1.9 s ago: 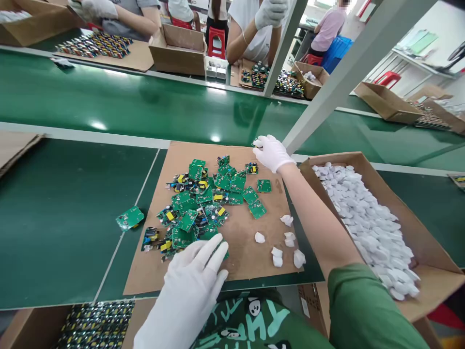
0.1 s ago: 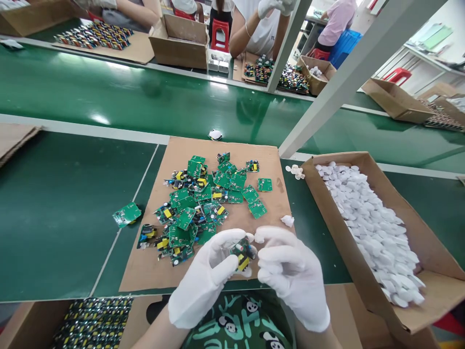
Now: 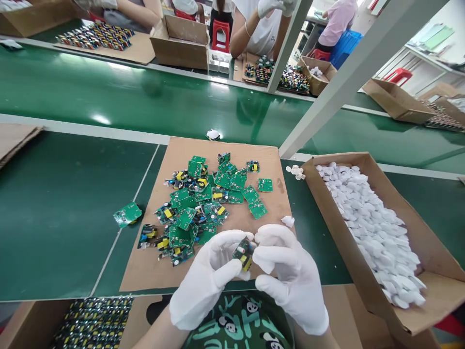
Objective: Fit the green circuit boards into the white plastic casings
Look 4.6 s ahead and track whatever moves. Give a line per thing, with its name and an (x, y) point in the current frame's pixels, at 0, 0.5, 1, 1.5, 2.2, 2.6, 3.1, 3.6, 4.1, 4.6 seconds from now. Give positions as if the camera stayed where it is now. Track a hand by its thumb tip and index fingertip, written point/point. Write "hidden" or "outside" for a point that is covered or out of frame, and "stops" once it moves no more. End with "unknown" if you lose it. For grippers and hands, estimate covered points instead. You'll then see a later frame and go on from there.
green circuit board: (244, 254) (245, 257) (244, 259) (237, 263) (237, 268) (236, 270) (235, 274) (239, 276) (243, 273) (246, 275)
white plastic casing: (263, 258) (257, 259) (252, 260) (249, 266) (241, 278) (242, 282) (242, 280) (242, 289) (244, 278) (244, 280)
left hand: (244, 260)/(245, 235) (234, 254)/(240, 243) (239, 257)/(242, 238) (255, 272)/(259, 269) (264, 289)/(262, 282) (256, 277)/(263, 274) (260, 289)/(258, 283) (248, 271)/(264, 286) (265, 283)/(265, 278) (262, 279)/(255, 295)
right hand: (257, 276)/(258, 258) (254, 263)/(261, 244) (255, 271)/(259, 254) (242, 286)/(246, 266) (242, 312)/(239, 274) (250, 317)/(247, 269) (243, 306)/(237, 277) (257, 320)/(252, 271) (255, 310)/(252, 273) (254, 311)/(252, 264)

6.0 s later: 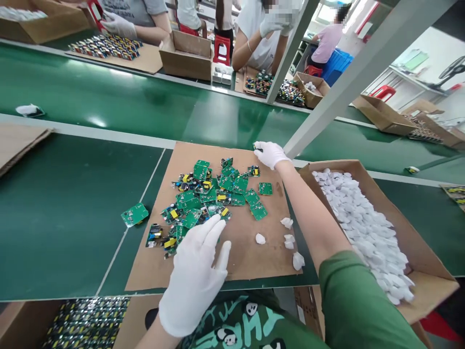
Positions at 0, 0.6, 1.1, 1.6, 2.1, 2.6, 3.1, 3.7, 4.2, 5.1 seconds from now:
green circuit board: (259, 149) (249, 145) stops
white plastic casing: (259, 144) (250, 141) stops
green circuit board: (219, 213) (233, 221) (243, 228) (251, 243) (253, 239) (248, 246) (249, 255) (252, 259) (248, 268) (244, 282)
white plastic casing: (287, 223) (291, 223) (297, 229) (280, 249) (266, 235) (256, 245) (252, 262) (250, 264) (250, 268) (249, 284)
left hand: (223, 241)/(225, 219) (228, 229)/(230, 213) (249, 239)/(240, 218) (237, 232)/(248, 230) (255, 249)/(255, 227) (245, 246)/(255, 230) (255, 263)/(262, 235) (250, 248)/(257, 274) (271, 269)/(270, 297) (261, 307)/(256, 315)
right hand: (254, 141)/(255, 143) (292, 227)/(280, 222) (293, 235)/(289, 215) (277, 245)/(278, 246) (276, 247)/(262, 229) (260, 255)/(257, 240) (256, 288)/(255, 260) (258, 291)/(262, 248) (259, 289)/(254, 266) (259, 298)/(252, 278)

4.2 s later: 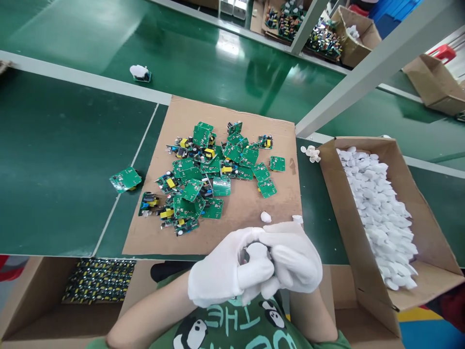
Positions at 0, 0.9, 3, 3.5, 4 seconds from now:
green circuit board: (254, 255) (249, 271) (259, 272) (250, 271) (254, 268)
white plastic casing: (257, 255) (254, 273) (257, 273) (253, 270) (253, 271)
left hand: (287, 264)/(277, 287) (270, 306)/(260, 305) (279, 267)/(271, 300) (277, 288)/(273, 306) (261, 286)/(280, 297)
right hand: (264, 274)/(259, 248) (262, 282)/(258, 264) unknown

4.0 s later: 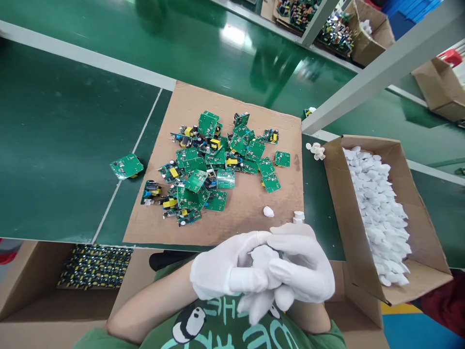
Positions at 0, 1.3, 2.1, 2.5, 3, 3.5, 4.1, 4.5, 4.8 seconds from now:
green circuit board: (264, 260) (256, 86) (255, 74) stops
white plastic casing: (264, 263) (257, 78) (254, 66) stops
green circuit board: (226, 179) (226, 179) (232, 182) (234, 183) (255, 190) (281, 218) (274, 237) (278, 239) (278, 242)
white plastic casing: (299, 217) (299, 217) (307, 222) (303, 226) (303, 230) (305, 230) (272, 242) (274, 244) (272, 250)
left hand: (272, 277)/(286, 288) (233, 217)/(235, 196) (230, 194)/(239, 178) (226, 196)/(237, 189) (248, 198)/(251, 179) (275, 216)/(276, 198) (278, 227)/(286, 229) (302, 243)/(288, 252) (291, 234)/(279, 249)

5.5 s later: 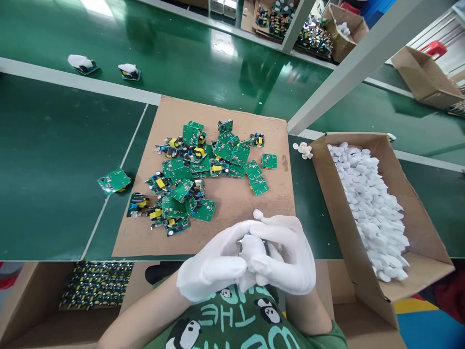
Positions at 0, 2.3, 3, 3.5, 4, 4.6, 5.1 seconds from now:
green circuit board: (253, 250) (246, 249) (239, 244) (233, 239) (248, 151) (258, 91) (258, 91)
white plastic casing: (253, 251) (243, 254) (238, 260) (228, 252) (248, 140) (258, 85) (258, 85)
green circuit board: (204, 209) (204, 209) (204, 209) (204, 209) hidden hidden (239, 234)
left hand: (257, 269)/(257, 271) (273, 263)/(270, 272) (255, 239)/(262, 265) (255, 245)/(253, 259) (208, 227)/(232, 204) (201, 220)/(226, 197) (235, 240)/(248, 211)
right hand: (250, 254)/(248, 255) (246, 284)/(247, 245) (246, 274)/(238, 241) (240, 270)/(246, 222) (201, 251)/(194, 218) (264, 118)/(265, 104) (296, 239)/(299, 226)

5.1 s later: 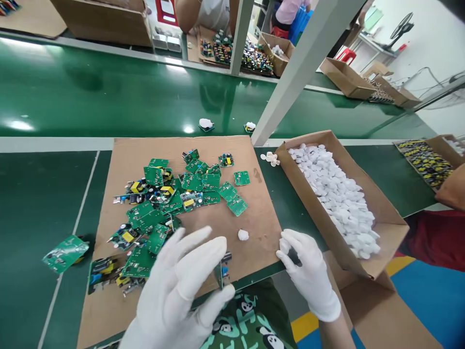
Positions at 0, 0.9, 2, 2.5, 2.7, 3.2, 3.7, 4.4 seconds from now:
green circuit board: (223, 270) (217, 261) (226, 279) (224, 293) (223, 296) (225, 302) (228, 308) (228, 315)
white plastic casing: (285, 245) (248, 259) (230, 283) (227, 298) (225, 299) (229, 306) (230, 311) (227, 317)
left hand: (221, 278)/(223, 247) (206, 251)/(215, 236) (238, 267)/(246, 271) (240, 299)/(245, 295) (248, 300)/(240, 306) (251, 312)/(245, 333) (237, 292)/(244, 315) (227, 313)/(239, 338)
right hand: (284, 248)/(283, 235) (241, 264)/(246, 267) (231, 294)/(234, 276) (244, 323)/(235, 296) (235, 319)/(236, 303) (241, 321)/(234, 293) (235, 330)/(227, 286) (239, 308)/(228, 304)

